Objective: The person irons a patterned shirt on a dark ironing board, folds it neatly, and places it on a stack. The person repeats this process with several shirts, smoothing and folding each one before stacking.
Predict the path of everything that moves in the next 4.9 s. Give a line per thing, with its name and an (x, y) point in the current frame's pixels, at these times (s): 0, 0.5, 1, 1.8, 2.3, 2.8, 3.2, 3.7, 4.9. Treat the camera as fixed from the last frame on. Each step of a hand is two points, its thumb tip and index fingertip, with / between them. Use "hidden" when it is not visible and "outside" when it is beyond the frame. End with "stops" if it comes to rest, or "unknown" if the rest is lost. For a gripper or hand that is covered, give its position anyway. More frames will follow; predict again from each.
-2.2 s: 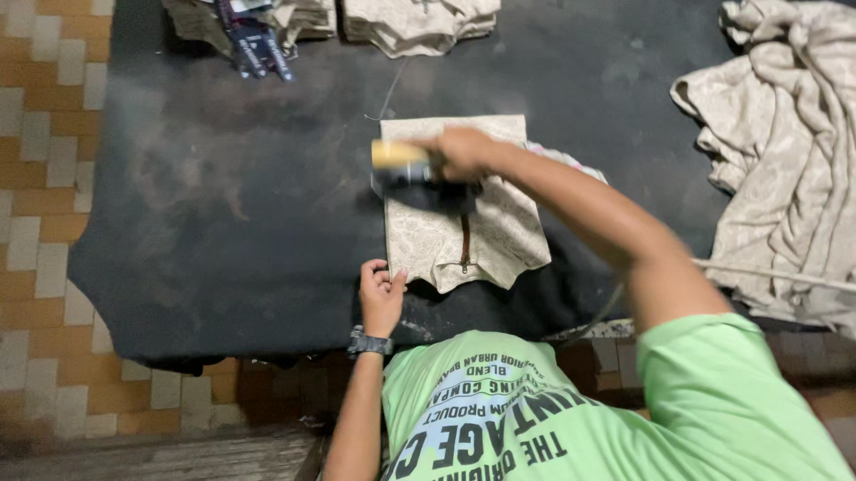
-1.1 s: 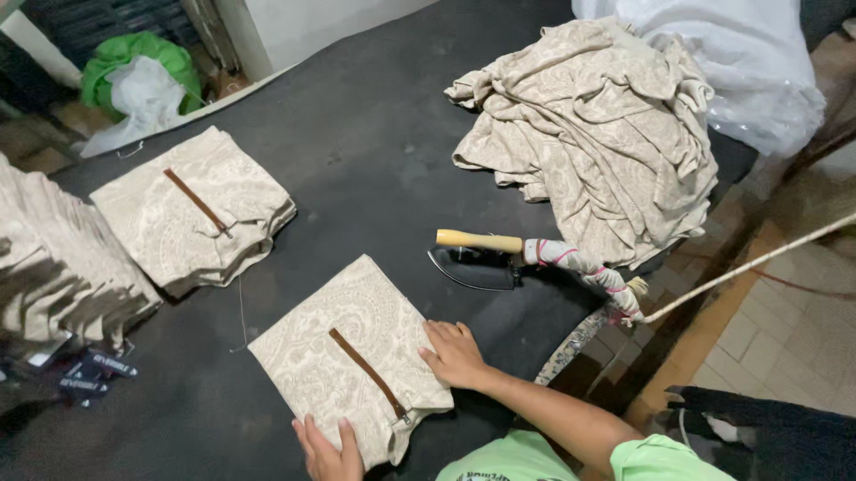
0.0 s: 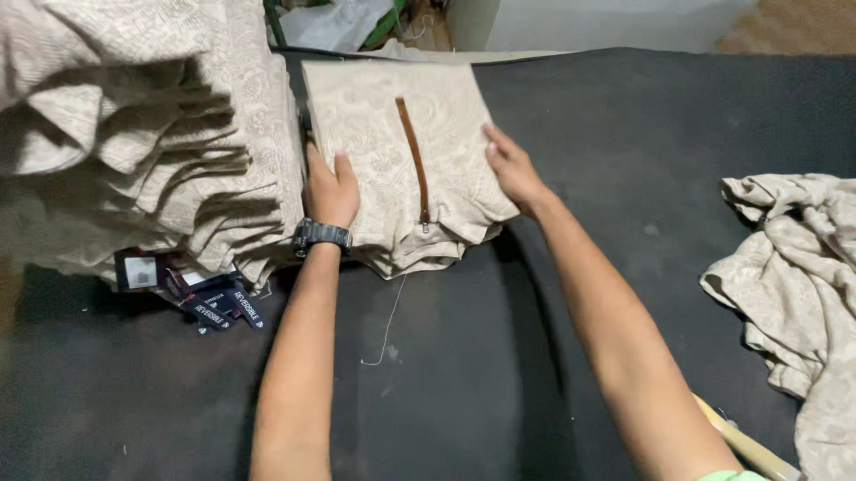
beige paisley shirt with brown zipper: hidden hidden hidden hidden outside outside (462, 423) (464, 385) outside
left hand: (341, 145)/(314, 131) (415, 278)/(369, 257) (464, 441)/(447, 406) outside (487, 479)/(474, 441) outside outside/(351, 460) (359, 427)/(332, 396) outside
right hand: (493, 134)/(496, 110) (491, 269)/(503, 252) (701, 373)/(708, 364) unknown

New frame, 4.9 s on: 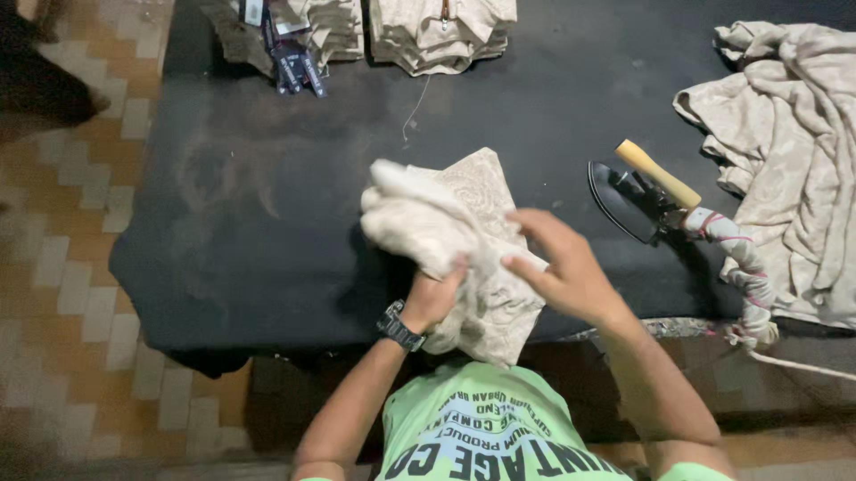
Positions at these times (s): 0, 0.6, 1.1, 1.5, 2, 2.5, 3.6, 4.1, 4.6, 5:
black iron with wooden handle: (639, 192) (639, 192) (639, 192) (646, 179) (653, 163) (668, 174) stops
beige paisley shirt with brown zipper: (457, 251) (519, 364) (567, 408) (484, 274) (452, 226) (447, 230) (439, 221) (445, 191) (453, 192) (455, 203)
left hand: (455, 266)/(461, 261) (506, 319)/(461, 308) (179, 351)/(177, 346) (254, 164)/(220, 147) (339, 282)/(317, 277) (347, 296)/(333, 296) (391, 139)/(371, 124) (395, 97)/(389, 102) (392, 182)/(377, 163) (405, 179)/(394, 164)
right hand: (501, 267)/(505, 221) (546, 336)/(533, 311) (853, 365)/outside (728, 144)/(745, 123) (669, 196)/(683, 160) (577, 276)/(579, 276) (494, 144)/(506, 126) (467, 87)/(474, 89) (598, 248)/(624, 239) (701, 262)/(715, 268)

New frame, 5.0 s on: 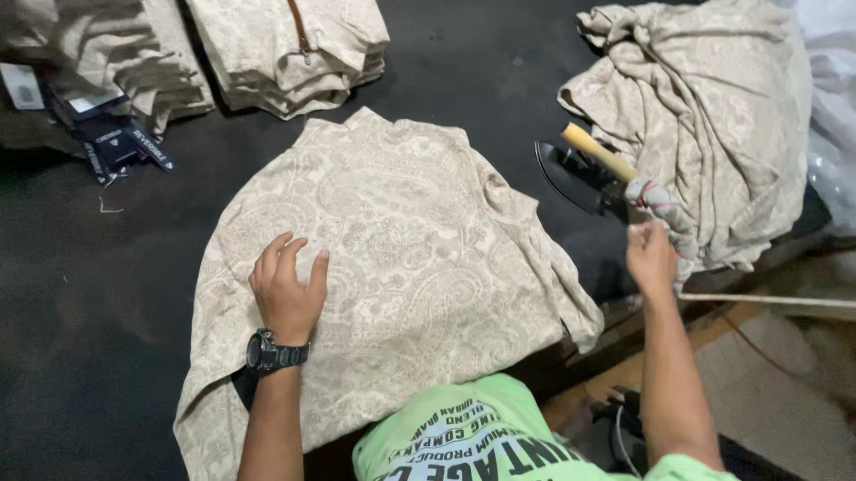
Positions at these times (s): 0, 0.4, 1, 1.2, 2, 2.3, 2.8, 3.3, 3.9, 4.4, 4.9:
beige paisley shirt with brown zipper: (388, 267) (400, 258) (387, 267) (385, 278) (376, 278) (388, 275) (393, 271) (400, 276) (407, 263) (400, 273) (398, 276)
left hand: (323, 260)/(303, 245) (315, 282)/(297, 274) (198, 253)/(245, 239) (246, 209)/(254, 219) (252, 288)/(219, 285) (254, 292)/(226, 291) (312, 274)/(302, 247) (243, 470)/outside (275, 251)/(262, 237) (254, 253)/(239, 246) (225, 240)/(207, 239)
right hand: (622, 238)/(633, 238) (633, 241)/(626, 244) (472, 254)/(474, 247) (470, 198)/(469, 195) (464, 181)/(455, 170) (507, 253)/(491, 238) (459, 240)/(451, 229) (288, 272)/(285, 234) (474, 180)/(436, 173) (471, 204)/(457, 203) (465, 246)/(462, 225)

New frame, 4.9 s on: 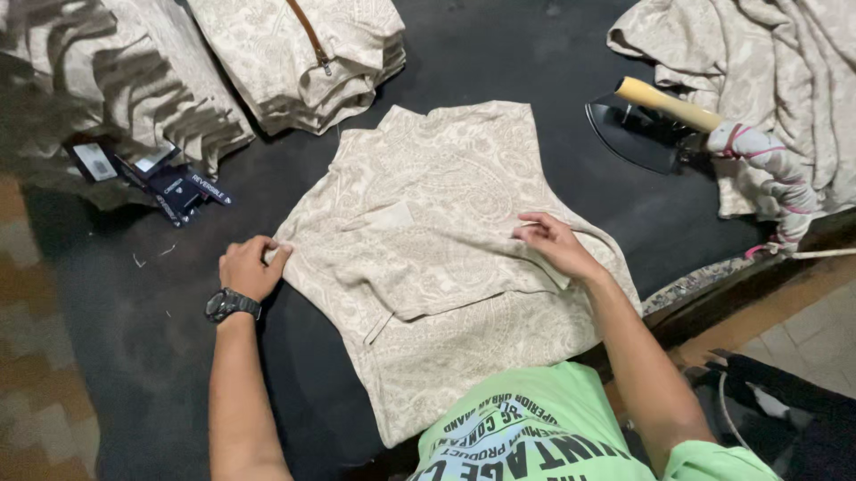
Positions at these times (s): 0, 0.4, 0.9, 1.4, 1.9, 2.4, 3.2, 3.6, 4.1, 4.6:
beige paisley shirt with brown zipper: (455, 265) (448, 268) (451, 261) (437, 260) (443, 253) (443, 264) (452, 266) (455, 271) (453, 269) (426, 241)
left hand: (289, 249)/(275, 248) (273, 246)/(266, 248) (385, 345)/(349, 327) (313, 374)/(305, 358) (283, 251)/(270, 248) (277, 250)/(269, 253) (345, 360)/(333, 356) (329, 371)/(325, 355) (482, 224)/(465, 200) (520, 141)/(508, 142)
right hand: (518, 236)/(514, 213) (553, 194)/(550, 184) (529, 178)/(552, 151) (525, 173)/(547, 152) (534, 168)/(544, 163) (536, 161)/(546, 157) (490, 220)/(490, 209) (499, 228)/(494, 223) (582, 314)/(603, 302) (592, 331)/(594, 329)

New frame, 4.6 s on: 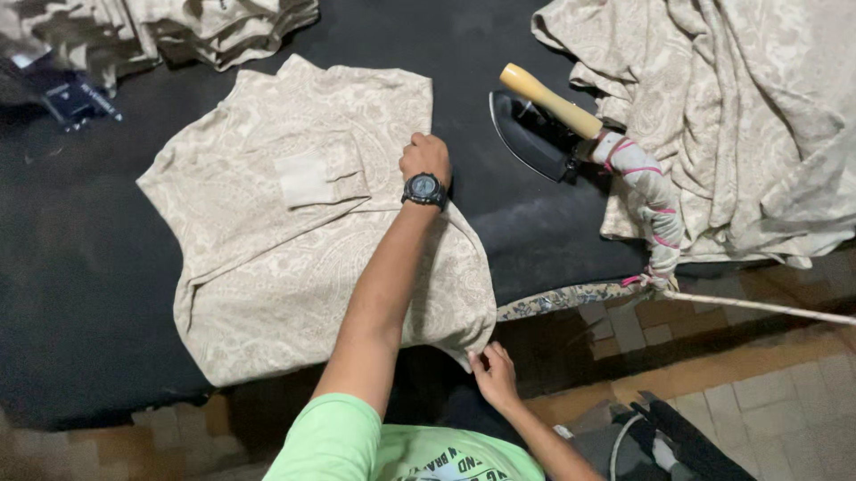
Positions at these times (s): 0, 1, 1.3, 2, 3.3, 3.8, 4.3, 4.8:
beige paisley shirt with brown zipper: (321, 220) (308, 235) (303, 250) (303, 238) (334, 221) (328, 211) (330, 228) (327, 227)
left hand: (436, 148)/(426, 148) (309, 263)/(279, 247) (235, 372)/(216, 383) (233, 286)/(224, 294) (240, 118)/(234, 113) (281, 365)/(278, 359) (303, 361)/(303, 362) (295, 365)/(296, 366)
right hand: (472, 356)/(477, 356) (422, 361)/(429, 357) (428, 361)/(436, 364) (286, 385)/(301, 377) (368, 366)/(377, 363) (399, 335)/(414, 330) (431, 321)/(431, 323) (437, 321)/(437, 321)

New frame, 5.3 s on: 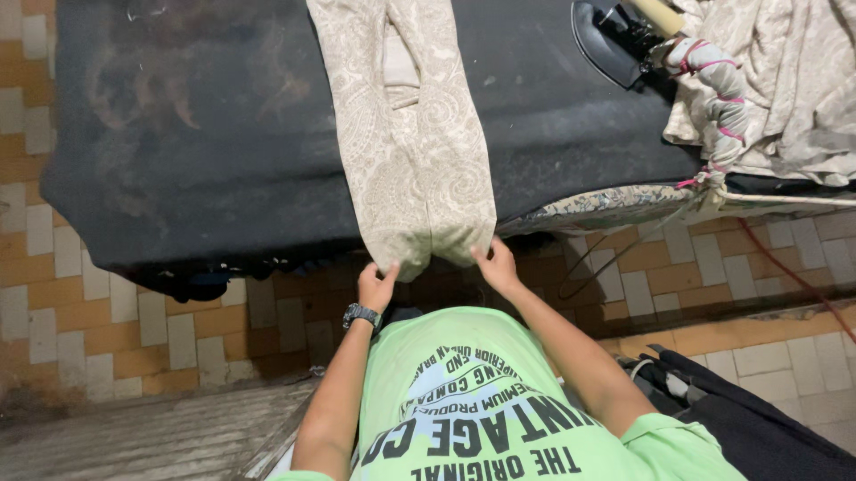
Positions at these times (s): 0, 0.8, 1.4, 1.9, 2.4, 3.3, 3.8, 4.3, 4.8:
beige paisley shirt with brown zipper: (411, 120) (413, 134) (406, 124) (403, 125) (401, 64) (397, 83) (407, 72) (407, 76) (407, 84)
left hand: (393, 262)/(388, 259) (386, 303)/(396, 290) (375, 240)/(373, 252) (374, 273)/(358, 275) (332, 121)/(331, 110) (330, 53)/(320, 60) (351, 125)/(357, 139) (347, 85)/(335, 93) (329, 38)/(323, 50)
right hand: (478, 241)/(486, 236) (498, 280)/(490, 275) (486, 221)/(495, 225) (502, 248)/(508, 238) (533, 98)/(530, 86) (450, 25)/(459, 28) (487, 84)/(489, 92) (471, 62)/(482, 62) (459, 7)/(472, 23)

